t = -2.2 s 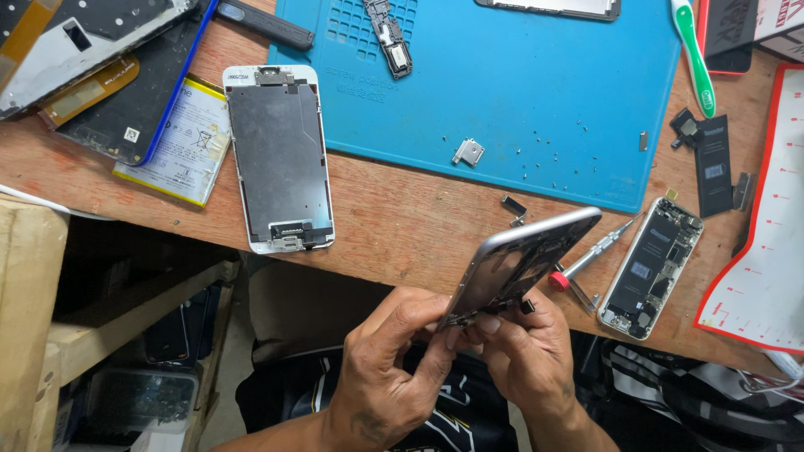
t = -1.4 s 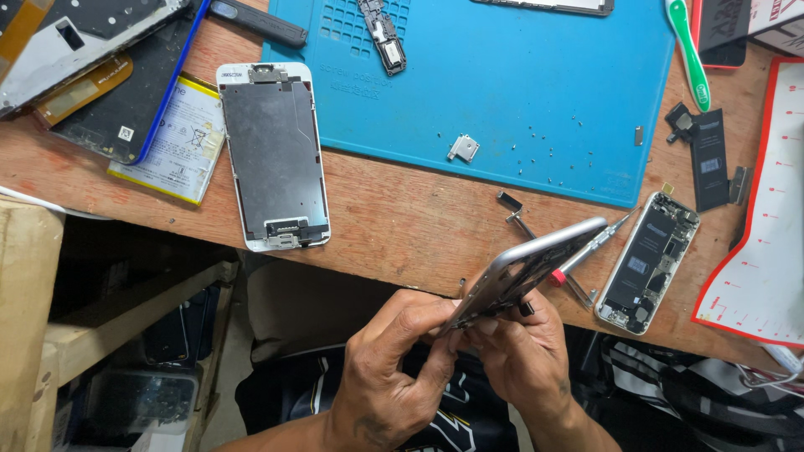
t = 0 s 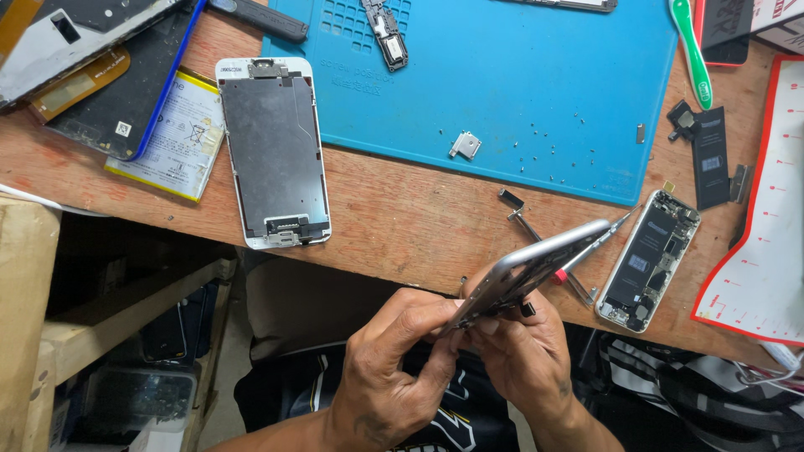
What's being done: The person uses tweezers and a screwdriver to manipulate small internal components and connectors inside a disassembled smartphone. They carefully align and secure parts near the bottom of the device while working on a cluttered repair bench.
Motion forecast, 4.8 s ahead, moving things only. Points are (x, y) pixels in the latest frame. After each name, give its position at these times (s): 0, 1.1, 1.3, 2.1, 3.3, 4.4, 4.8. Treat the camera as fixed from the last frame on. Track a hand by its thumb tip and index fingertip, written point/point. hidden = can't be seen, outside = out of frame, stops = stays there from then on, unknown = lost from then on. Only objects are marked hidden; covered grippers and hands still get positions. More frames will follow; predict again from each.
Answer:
opened silver iPhone housing: (523, 275) (529, 278) (532, 285) (531, 298) (427, 334) (379, 334) (379, 331)
metal tweezers: (565, 274) (565, 274) (565, 274) (565, 274) (565, 274) (562, 254) (607, 315)
silver screwdriver with red cap: (593, 246) (593, 246) (593, 246) (593, 246) (593, 246) (638, 222) (622, 247)
left hand: (458, 339)/(465, 306) (476, 326)/(472, 298) (479, 317)/(472, 301) (479, 321)/(466, 307) (460, 437)/(460, 286) (456, 345)/(393, 258) (449, 340)/(395, 262)
right hand: (497, 313)/(474, 302) (493, 311)/(476, 284) (495, 317)/(480, 297) (490, 316)/(473, 307) (501, 358)/(477, 290) (543, 253)/(557, 244) (632, 320)/(614, 288)

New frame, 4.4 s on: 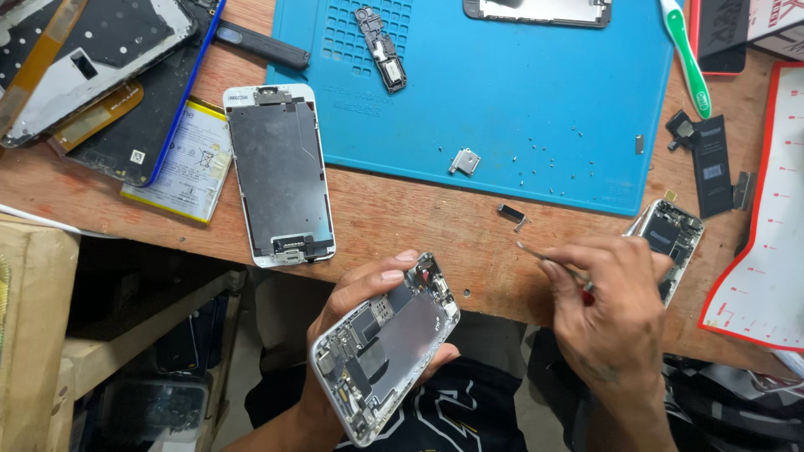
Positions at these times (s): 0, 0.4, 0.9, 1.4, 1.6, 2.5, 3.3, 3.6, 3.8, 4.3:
opened silver iPhone housing: (384, 348) (384, 344) (375, 336) (376, 333) (374, 330) (370, 328) (374, 332) stops
metal tweezers: (559, 265) (603, 323) (559, 343) (532, 321) (531, 313) (524, 292) stops
silver screwdriver with red cap: (632, 231) (618, 256) stops
left hand: (459, 357)/(396, 274) (452, 352)/(398, 278) (439, 358)/(389, 273) (432, 354)/(394, 275) (428, 352)/(395, 273) (425, 351)/(397, 272) (431, 352)/(398, 272) stops
right hand: (541, 264)/(554, 255) (628, 328)/(609, 298) (689, 395)/(517, 311) (491, 310)/(507, 308) (487, 306)/(498, 303) (482, 294)/(496, 293) stops

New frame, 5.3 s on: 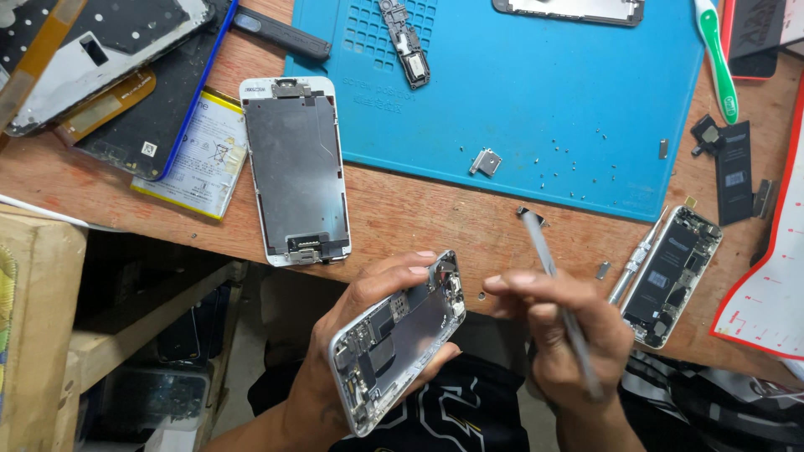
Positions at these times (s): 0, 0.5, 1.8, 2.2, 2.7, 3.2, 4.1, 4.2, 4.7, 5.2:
opened silver iPhone housing: (396, 342) (422, 362) (492, 373) (491, 334) (503, 318) (511, 301) (510, 317) (511, 317) (519, 327) (520, 332)
metal tweezers: (562, 305) (534, 271) (565, 320) (557, 348) (648, 421) (525, 337) hidden hidden hidden hidden
left hand: (457, 364)/(421, 275) (470, 375)/(455, 292) (502, 412)/(506, 274) (478, 447)/(497, 273) (456, 416)/(503, 259) (458, 382)/(508, 261) (454, 393)/(520, 294) (454, 394)/(521, 294) (463, 405)/(531, 301) (465, 415)/(534, 306)
right hand: (531, 301)/(526, 285) (469, 291)/(493, 261) (488, 321)/(517, 314) (494, 342)/(515, 327) (571, 364)/(577, 318) (540, 334)/(528, 307) (521, 354)/(516, 335) (521, 352)/(513, 334) (510, 360)/(511, 342) (514, 361)/(519, 342)

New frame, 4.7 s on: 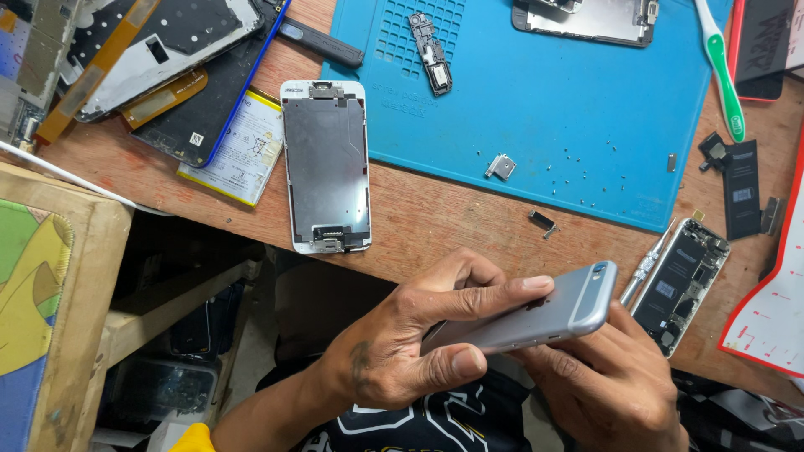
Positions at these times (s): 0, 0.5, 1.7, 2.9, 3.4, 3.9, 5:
opened silver iPhone housing: (525, 314) (526, 319) (530, 320) (528, 335) (529, 341) (531, 346) (534, 351)
left hand: (471, 362)/(537, 288) (472, 370)/(539, 292) (474, 367)/(542, 294) (475, 384)/(542, 303) (474, 384)/(544, 309) (476, 391)/(544, 312) (476, 390)/(545, 314)
right hand: (517, 352)/(518, 333) (521, 355)/(526, 334) (514, 348)/(519, 326) (515, 365)/(531, 342) (515, 368)/(530, 350) (507, 368)/(524, 351) (504, 370)/(525, 355)

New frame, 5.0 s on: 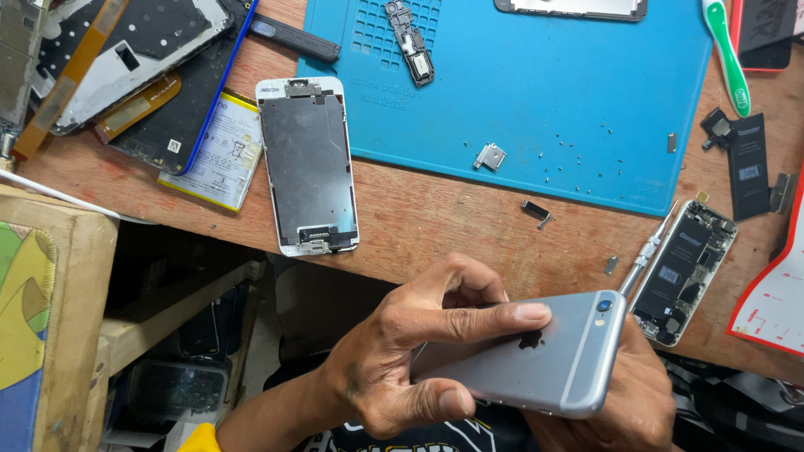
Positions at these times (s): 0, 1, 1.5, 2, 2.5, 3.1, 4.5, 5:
opened silver iPhone housing: (523, 352) (496, 281) (471, 263) (482, 274) (487, 278) (489, 289) (496, 297) (503, 310)
metal tweezers: hidden (556, 342) (527, 324) (537, 370) (506, 387) (520, 371) (521, 390) (511, 408)
left hand: (450, 404)/(534, 313) (423, 332)/(507, 255) (463, 312)/(490, 249) (471, 327)/(494, 294) (468, 332)/(489, 315) (471, 341)/(509, 284) (450, 361)/(521, 249) (458, 385)/(531, 257)
right hand: (496, 369)/(517, 354) (555, 346)/(573, 334) (538, 318)/(541, 302) (504, 345)/(491, 317) (528, 362)/(488, 313) (488, 360)/(486, 335) (482, 345)/(489, 325) (491, 357)/(489, 327)

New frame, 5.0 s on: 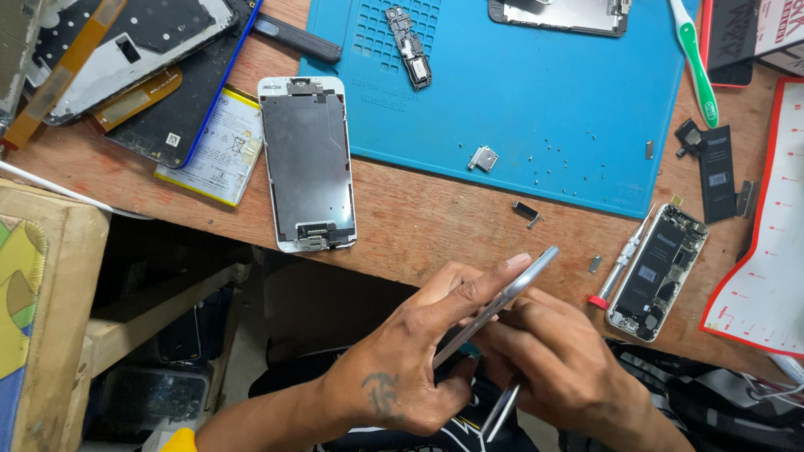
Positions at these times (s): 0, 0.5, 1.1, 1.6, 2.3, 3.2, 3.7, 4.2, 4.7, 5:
opened silver iPhone housing: (496, 306) (501, 325) (506, 330) (495, 319) (500, 327) (505, 328) (508, 331) (506, 328) (497, 318) (496, 321)
metal tweezers: (505, 402) (552, 378) (497, 401) (522, 389) (499, 423) (526, 408) (524, 404) (526, 397) (528, 400) (536, 405)
left hand: (454, 380)/(525, 255) (466, 369)/(517, 266) (459, 384)/(527, 270) (479, 375)/(520, 266) (456, 390)/(526, 270) (463, 386)/(524, 276) (473, 392)/(526, 269) (469, 389)/(526, 270) (482, 389)/(523, 258) (483, 387)/(525, 266)
right hand: (484, 354)/(483, 324) (493, 364)/(495, 336) (492, 357)/(494, 337) (483, 367)/(488, 346) (488, 374)/(478, 344) (478, 354)/(492, 338) (481, 366)/(488, 335) (479, 361)/(491, 334) (485, 367)/(490, 340) (482, 372)/(487, 343)

